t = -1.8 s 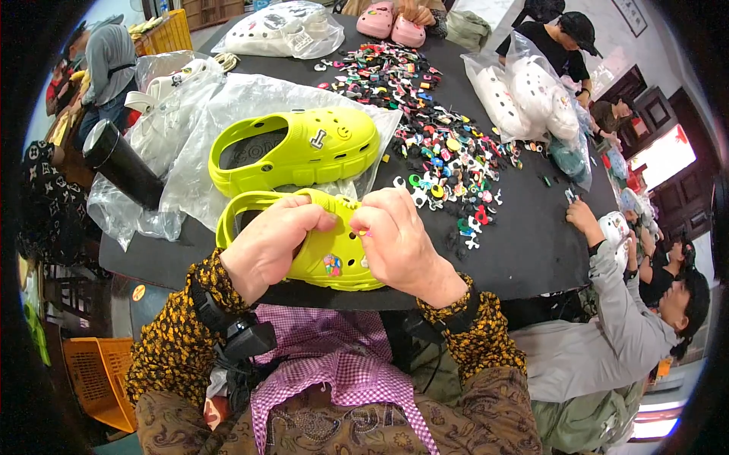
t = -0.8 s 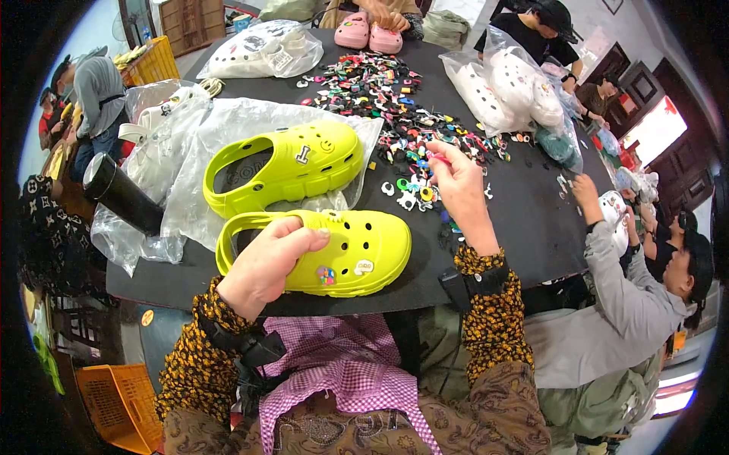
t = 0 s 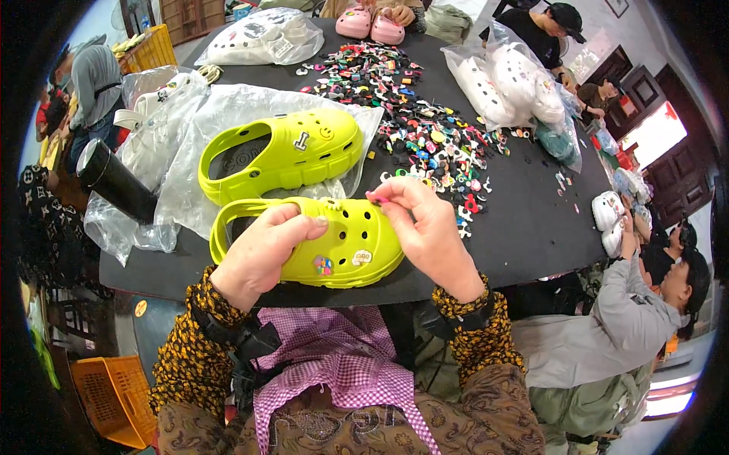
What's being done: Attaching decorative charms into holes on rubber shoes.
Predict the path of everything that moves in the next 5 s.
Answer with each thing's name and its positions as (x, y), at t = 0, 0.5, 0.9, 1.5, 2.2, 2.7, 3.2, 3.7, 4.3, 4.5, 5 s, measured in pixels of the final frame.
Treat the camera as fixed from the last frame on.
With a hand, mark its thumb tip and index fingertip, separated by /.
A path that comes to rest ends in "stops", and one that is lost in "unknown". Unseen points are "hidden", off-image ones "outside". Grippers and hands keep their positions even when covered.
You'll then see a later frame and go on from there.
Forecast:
lime green clog: (314, 243) (311, 244) (312, 243) (310, 244) (310, 242) (315, 241) (312, 238) (299, 236) stops
lime green clog: (282, 154) (282, 154) (282, 154) (282, 154) (282, 154) (282, 154) (282, 154) (282, 154) (291, 152) (289, 151) (308, 133)
pink round charm: (376, 198) (368, 212) (368, 214) (369, 216) (360, 220) (359, 215) (354, 212) (334, 205) stops
light blue charm: hidden hidden hidden hidden hidden hidden hidden hidden (392, 172) (385, 178) (448, 157)
right hand: (389, 204)/(382, 191) (381, 220)/(380, 211) (383, 225)/(378, 214) (387, 239)/(376, 219) (379, 252)/(364, 223) (364, 254)/(358, 225) (356, 252)/(355, 223) (388, 180)/(377, 171) (391, 177)/(392, 169) (390, 183)/(390, 172) (444, 168)/(451, 151)

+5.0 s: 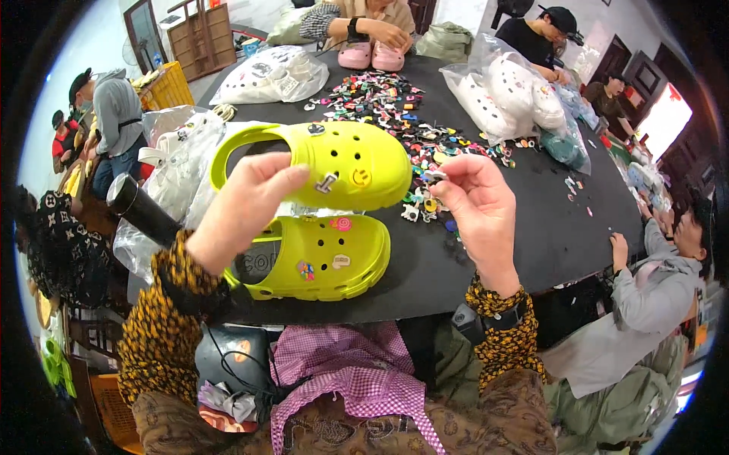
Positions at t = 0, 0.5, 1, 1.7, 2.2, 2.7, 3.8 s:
lime green clog: (314, 166) (332, 186) (333, 190) (337, 191) (337, 194) (333, 195) (319, 180)
light blue charm: (436, 176) (403, 176) (405, 181) (403, 187) (396, 189) (390, 189) (375, 157)
left hand: (304, 173)/(314, 177) (342, 235)/(347, 226) (351, 242)/(353, 232) (358, 246)/(356, 239) (360, 251)/(354, 244) (361, 251)/(350, 250) (337, 249)/(322, 226)
right hand: (434, 187)/(439, 171) (421, 186)/(419, 177) (422, 194)/(414, 182) (401, 238)/(404, 208) (395, 239)/(397, 224) (391, 234)/(393, 227) (350, 225)/(318, 194)

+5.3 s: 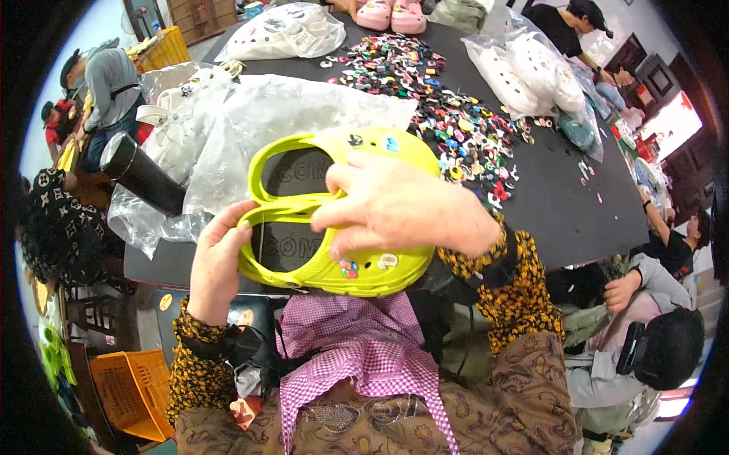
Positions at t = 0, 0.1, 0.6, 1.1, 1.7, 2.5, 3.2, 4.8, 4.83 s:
lime green clog: (333, 253) (331, 251) (423, 218) (452, 229) (449, 224) (498, 223) (498, 223) (431, 223) (430, 223)
lime green clog: (344, 162) (348, 162) (442, 139) (465, 160) (451, 151) (452, 160) stops
pink round charm: hidden hidden hidden hidden (498, 219) (539, 220) hidden hidden hidden
light blue charm: (392, 144) (397, 145) hidden hidden (499, 156) stops
empty translucent plastic bag: (279, 125) (279, 125) (279, 125) (307, 153) (286, 109) (448, 92) (464, 161) (435, 184) (436, 187)
left hand: (245, 228)/(254, 205) (250, 224)/(259, 201) (271, 235)/(268, 183) (256, 217)/(254, 209) (224, 81)/(238, 65) (423, 382)/(462, 339) (348, 185)/(375, 141) (388, 215)/(402, 192) (384, 222)/(401, 197)
right hand: (337, 248)/(326, 222) (339, 252)/(339, 218) (462, 221)/(473, 189) (472, 226)/(483, 206) (419, 191)/(426, 149) (485, 127)/(490, 100) (436, 205)/(411, 189) (456, 262)/(474, 209) (454, 267)/(473, 211)

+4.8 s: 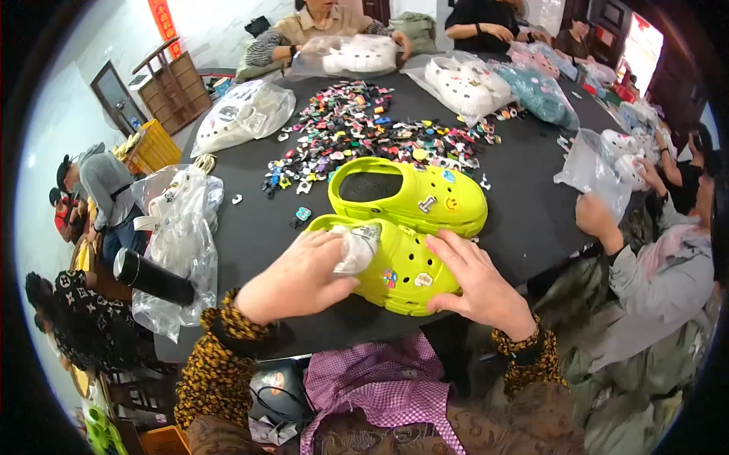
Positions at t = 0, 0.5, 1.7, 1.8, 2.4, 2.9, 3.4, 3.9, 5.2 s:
lime green clog: (393, 268) (385, 268) (378, 262) (379, 263) (382, 263) (381, 263) (432, 185) (537, 137) (537, 137)
lime green clog: (408, 197) (408, 197) (408, 197) (408, 197) (409, 188) (411, 188) (491, 127) (580, 157) (580, 157)
empty translucent plastic bag: (358, 248) (323, 238) (355, 223) (353, 223) (353, 241) (348, 239) (449, 158) hidden hidden
green woven sack: (594, 302) (594, 302) (594, 302) (594, 302) (594, 302) (594, 302) (594, 302) (594, 302) (548, 319)
left hand: (345, 281)/(354, 255) (327, 245)/(344, 239) (346, 244)/(353, 239) (351, 249)/(355, 239) (292, 314)/(289, 298) (298, 325)/(297, 313) (296, 326)/(296, 315) (296, 327)/(297, 317) (441, 361)/(452, 351)
right hand: (429, 303)/(434, 244) (403, 303)/(417, 237) (412, 304)/(420, 238) (414, 304)/(422, 237) (394, 258)/(375, 209) (390, 269)/(375, 233) (482, 198)/(486, 170) (548, 190)/(552, 169) (510, 328)/(512, 328)

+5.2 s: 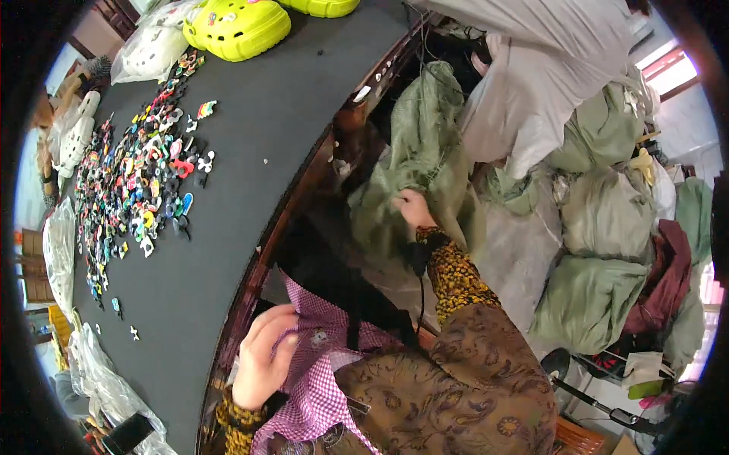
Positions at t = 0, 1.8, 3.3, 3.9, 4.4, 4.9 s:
green woven sack: (419, 171) (387, 237) (394, 215) (391, 224) (392, 226) (407, 241)
left hand: (290, 337)/(289, 320) (325, 274)/(330, 261) (331, 262)/(338, 270) (331, 263)/(333, 264) (325, 269)/(328, 260) (320, 258)/(323, 260)
right hand: (392, 201)/(396, 199) (428, 259)/(430, 255) (400, 198)/(409, 190) (397, 200)/(403, 195) (403, 223)/(408, 215) (458, 223)/(457, 220)

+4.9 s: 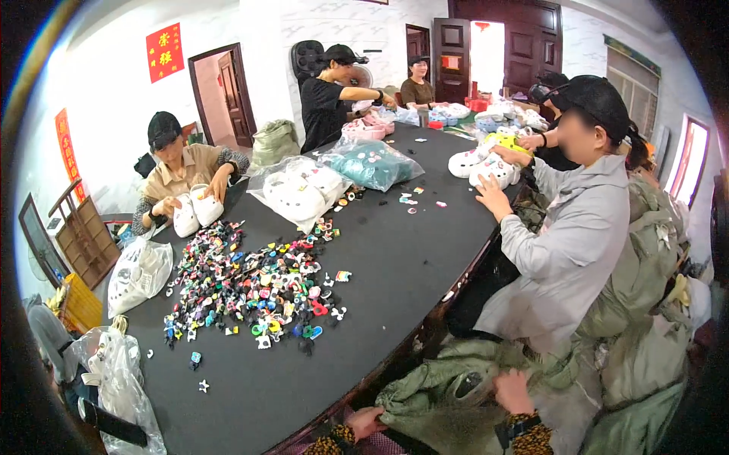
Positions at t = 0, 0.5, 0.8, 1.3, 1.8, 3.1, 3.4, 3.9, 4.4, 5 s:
green woven sack: (456, 404) (462, 396) (458, 411) (404, 429) stops
bagged pair of white clogs: (469, 387) (507, 355) (487, 360) (453, 395) (464, 386) (222, 372) (231, 373) (237, 361) (198, 333) (167, 318)
left hand: (377, 408)/(378, 411) (384, 410)/(379, 405) (402, 405)/(400, 391) (426, 400)/(421, 371) (417, 397)/(416, 370) (255, 436)/(195, 386) (271, 424)/(217, 368) (189, 365)/(190, 359) (128, 327)/(130, 315) (100, 314)/(96, 304)
right hand: (499, 392)/(499, 390) (552, 349)/(552, 346) (531, 359)/(532, 354) (483, 391)/(480, 392) (495, 348)/(494, 347) (212, 293)/(211, 278) (221, 305)/(217, 295) (281, 295)/(271, 270) (307, 394)/(300, 360) (595, 277)/(592, 268)

